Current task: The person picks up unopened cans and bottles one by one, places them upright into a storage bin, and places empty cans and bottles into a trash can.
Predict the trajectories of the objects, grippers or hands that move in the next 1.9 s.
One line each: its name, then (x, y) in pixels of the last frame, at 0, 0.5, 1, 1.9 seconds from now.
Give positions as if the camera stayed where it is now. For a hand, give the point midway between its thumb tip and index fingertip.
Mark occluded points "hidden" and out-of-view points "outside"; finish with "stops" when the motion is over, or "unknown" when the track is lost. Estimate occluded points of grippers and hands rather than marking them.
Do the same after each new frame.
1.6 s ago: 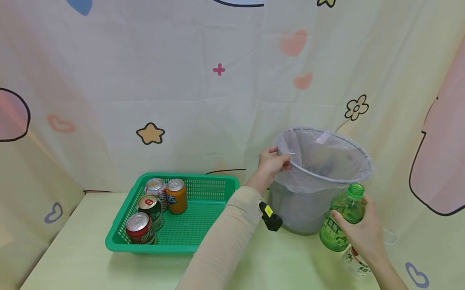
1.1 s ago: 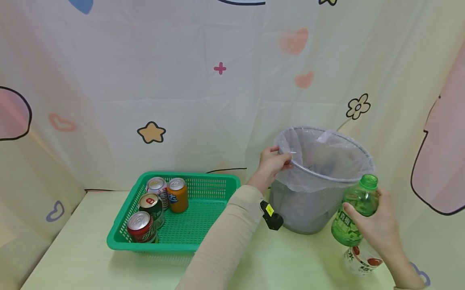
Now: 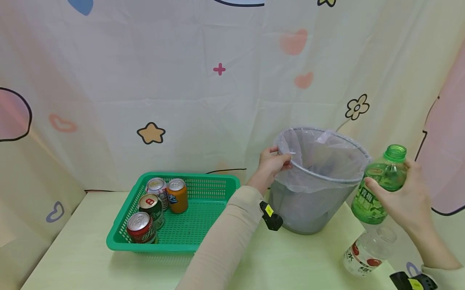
green plastic tea bottle: (380, 186) (390, 171) (391, 156) (383, 133)
right hand: (375, 169) (383, 153) (384, 139) (376, 117)

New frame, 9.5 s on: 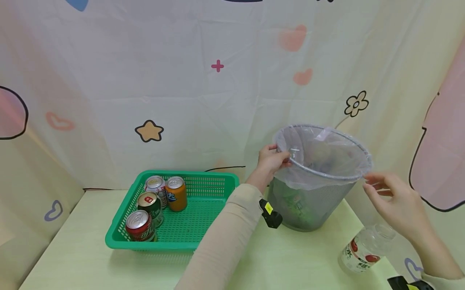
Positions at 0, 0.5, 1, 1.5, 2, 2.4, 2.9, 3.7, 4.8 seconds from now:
clear plastic bottle with red and white label: (366, 249) (366, 249) (366, 249) (366, 249) (366, 249) (366, 249) (366, 249) (367, 245) (378, 210)
right hand: (359, 181) (374, 194) (382, 207) (381, 217) (379, 225) (374, 229) (367, 232) (368, 226) (375, 190)

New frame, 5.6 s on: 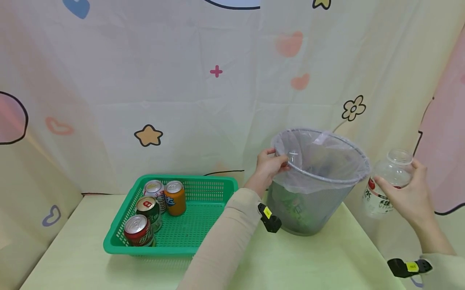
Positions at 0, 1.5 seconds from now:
clear plastic bottle with red and white label: (387, 184) (399, 140)
right hand: (383, 166) (390, 122)

